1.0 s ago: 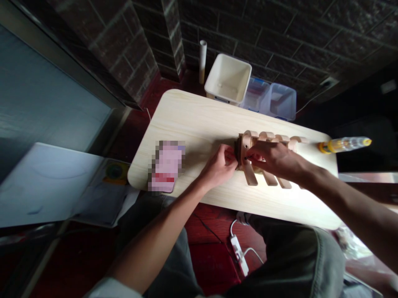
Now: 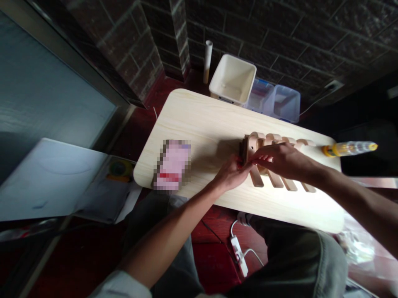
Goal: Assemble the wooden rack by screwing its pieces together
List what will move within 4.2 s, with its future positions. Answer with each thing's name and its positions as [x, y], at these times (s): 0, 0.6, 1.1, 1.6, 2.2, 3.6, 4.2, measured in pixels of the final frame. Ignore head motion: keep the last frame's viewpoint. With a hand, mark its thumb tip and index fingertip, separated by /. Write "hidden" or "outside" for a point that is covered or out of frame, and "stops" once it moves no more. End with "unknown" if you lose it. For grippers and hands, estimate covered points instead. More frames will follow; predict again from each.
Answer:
left hand: [256, 162]/[247, 167] [251, 159]/[243, 165] [250, 160]/[243, 165] [250, 159]/[244, 164] [254, 158]/[246, 165] [243, 158]/[243, 162] unknown

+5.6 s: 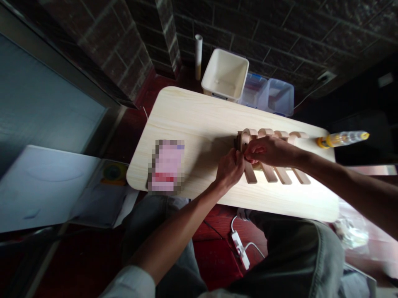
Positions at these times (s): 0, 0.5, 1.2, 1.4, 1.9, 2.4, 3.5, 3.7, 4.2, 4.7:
yellow and black screwdriver: [257, 166] [257, 166] hidden hidden hidden [282, 157] [268, 154] [267, 154] [267, 155] [263, 156]
left hand: [239, 151]/[241, 161] [240, 152]/[238, 155] [244, 157]/[248, 156] [246, 156]/[248, 155] [245, 156]/[248, 156] [245, 155]/[248, 157] [245, 156]/[248, 157] [245, 156]/[247, 157] [245, 156]/[248, 158] [248, 157]/[251, 157]
right hand: [247, 157]/[248, 160] [245, 157]/[245, 160] [247, 159]/[248, 155] [246, 158]/[247, 155] [250, 156]/[250, 154] [284, 158]/[280, 156] [276, 161]/[268, 159] [275, 160]/[269, 158] [274, 159]/[266, 159] [268, 153]/[265, 159]

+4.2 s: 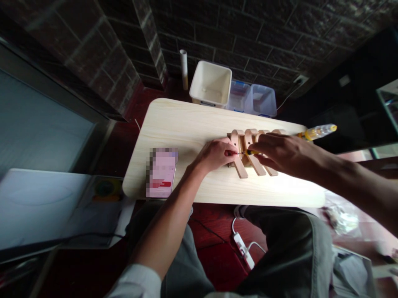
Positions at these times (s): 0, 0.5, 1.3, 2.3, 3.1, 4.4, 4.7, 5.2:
left hand: [235, 155]/[238, 156] [238, 156]/[240, 155] [230, 165]/[238, 148] [238, 156]/[241, 155] [236, 156]/[241, 157] stops
right hand: [258, 153]/[252, 154] [253, 149]/[251, 155] [253, 153]/[254, 152] [247, 152]/[252, 149] [252, 153]/[246, 150] [252, 152]/[249, 154] [250, 152]/[246, 151] [245, 152]/[251, 148]

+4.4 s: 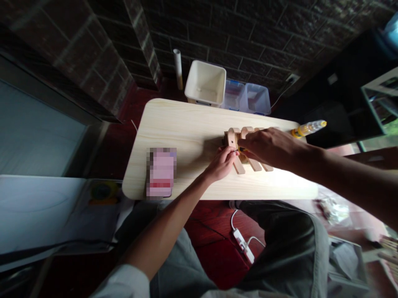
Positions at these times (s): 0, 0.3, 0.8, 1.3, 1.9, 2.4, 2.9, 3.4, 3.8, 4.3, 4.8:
left hand: [234, 153]/[238, 156] [234, 154]/[238, 154] [232, 153]/[237, 155] [230, 152]/[226, 150] [236, 153]/[237, 154] stops

